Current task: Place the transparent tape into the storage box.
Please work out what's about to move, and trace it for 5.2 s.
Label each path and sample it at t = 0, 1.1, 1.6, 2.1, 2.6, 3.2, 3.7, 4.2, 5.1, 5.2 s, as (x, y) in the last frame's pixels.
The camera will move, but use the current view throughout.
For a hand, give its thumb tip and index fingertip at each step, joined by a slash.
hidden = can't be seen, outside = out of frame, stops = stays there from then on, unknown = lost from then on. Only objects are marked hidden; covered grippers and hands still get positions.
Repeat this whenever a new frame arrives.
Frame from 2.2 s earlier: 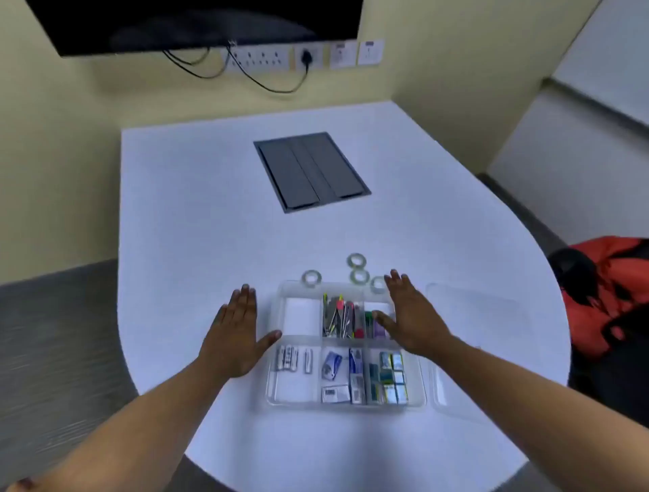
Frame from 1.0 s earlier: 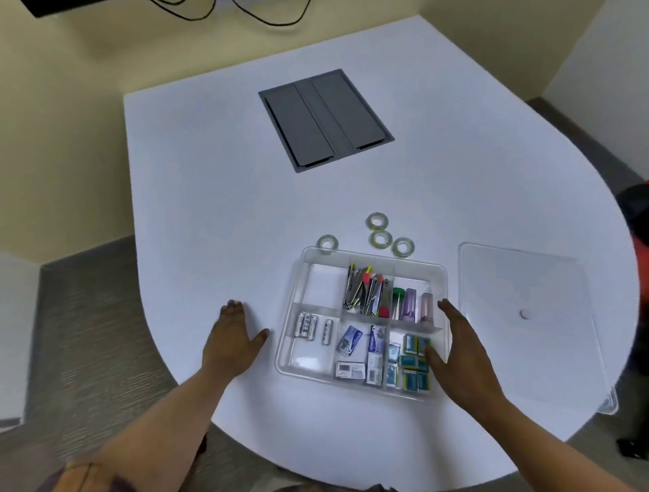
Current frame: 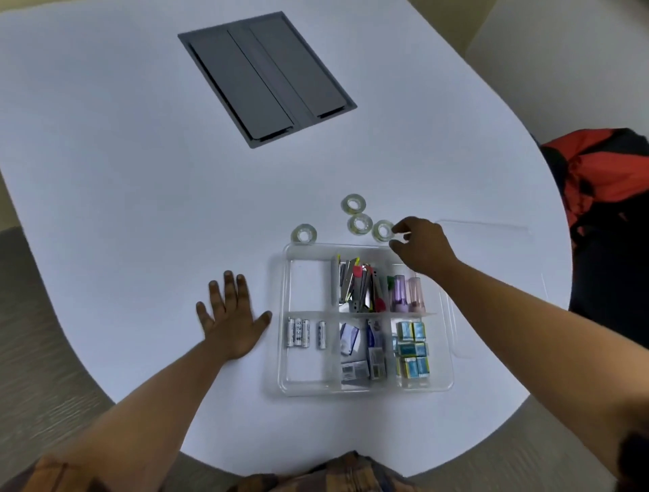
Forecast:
transparent tape roll: (383, 231) (323, 279) (321, 299) stops
transparent tape roll: (360, 224) (360, 224) (360, 224) (360, 223) (359, 213) (307, 295) (300, 300) stops
transparent tape roll: (304, 235) (304, 235) (304, 235) (304, 235) (304, 235) (304, 235) (304, 235) (305, 235) (315, 273) (313, 279)
right hand: (391, 242)/(394, 233) (328, 290)/(325, 284) (337, 310)/(323, 302) (357, 220)/(372, 214) (350, 219)/(365, 210) (307, 300)/(310, 285) (313, 259)/(314, 254) (324, 237)/(303, 220) (313, 284)/(321, 261) (311, 288)/(322, 270)

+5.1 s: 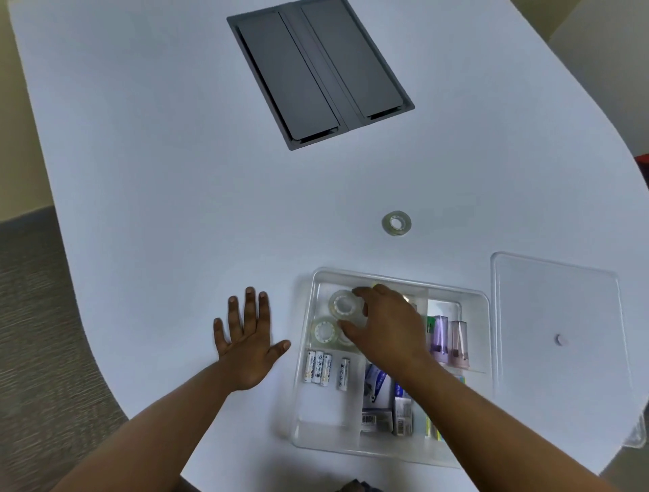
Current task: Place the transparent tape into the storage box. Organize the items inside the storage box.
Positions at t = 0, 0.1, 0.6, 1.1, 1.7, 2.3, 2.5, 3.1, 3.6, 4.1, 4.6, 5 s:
transparent tape roll: (324, 332) (324, 332) (324, 332) (324, 332) (324, 332) (324, 332) (324, 332) hidden hidden hidden (350, 332) (348, 334)
transparent tape roll: (396, 223) (396, 223) (396, 223) (396, 222) (339, 300) (339, 298) stops
left hand: (288, 338)/(260, 294) (288, 338)/(260, 294) (287, 338)/(260, 295) (287, 338)/(260, 295) (288, 338)/(258, 295) (285, 336)/(256, 293) (290, 333)/(282, 310) (341, 331)/(337, 319) (357, 343)/(337, 323) (333, 332)/(333, 332) (355, 342)/(350, 331) (347, 310)/(347, 295)
right hand: (340, 321)/(352, 293) (337, 325)/(351, 303) (372, 247)/(380, 237) (397, 233)/(400, 211) (342, 332)/(341, 307) (392, 358)/(411, 316) (391, 368)/(416, 323) (394, 368)/(417, 321) (394, 369)/(412, 324) (393, 368)/(411, 324) stops

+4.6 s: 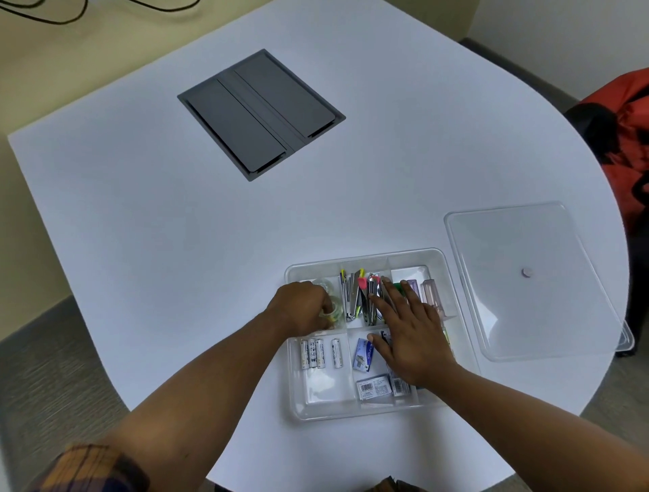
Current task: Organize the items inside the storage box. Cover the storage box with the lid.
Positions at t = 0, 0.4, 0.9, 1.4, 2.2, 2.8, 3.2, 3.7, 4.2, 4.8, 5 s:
clear plastic box lid: (528, 277) (528, 277) (528, 277) (528, 277) (528, 277) (522, 283) (505, 227) (425, 164) (379, 247) (372, 292) (377, 310)
left hand: (333, 318)/(329, 312) (320, 294)/(319, 282) (300, 297)/(309, 296) (326, 292)/(310, 292) (319, 345)/(293, 308) (343, 342)/(322, 300) (375, 323)/(351, 277) (320, 243)/(271, 192) (248, 264)/(232, 242) (281, 318)/(288, 309) (297, 341)/(282, 317)
right hand: (372, 331)/(376, 291) (372, 330)/(376, 293) (372, 330)/(376, 294) (373, 330)/(377, 294) (473, 315)/(484, 287) (489, 376)/(507, 345) (564, 325)/(550, 277) (631, 229)/(588, 196) (566, 184)/(545, 179) (457, 298)/(466, 275) (460, 322)/(473, 293)

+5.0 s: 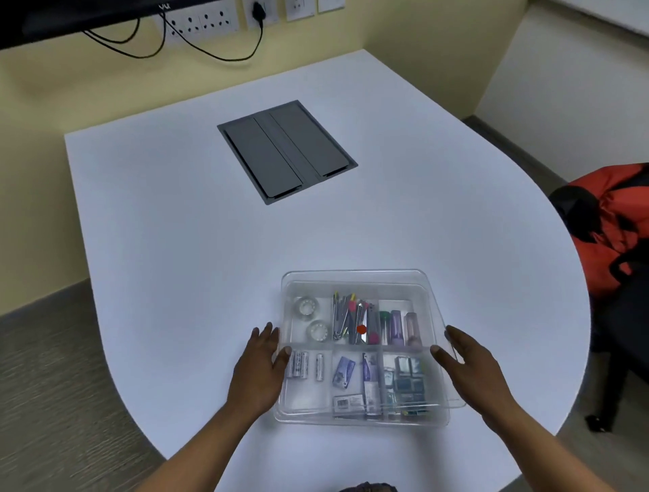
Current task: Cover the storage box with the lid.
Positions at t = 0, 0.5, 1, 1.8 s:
clear plastic box lid: (362, 335) (357, 348) (355, 340) (355, 333)
left hand: (287, 345)/(277, 324) (307, 375)/(287, 309) (288, 400)/(295, 313) (292, 357)/(289, 279)
right hand: (431, 347)/(446, 326) (411, 383)/(431, 321) (420, 412)/(409, 313) (412, 356)/(412, 278)

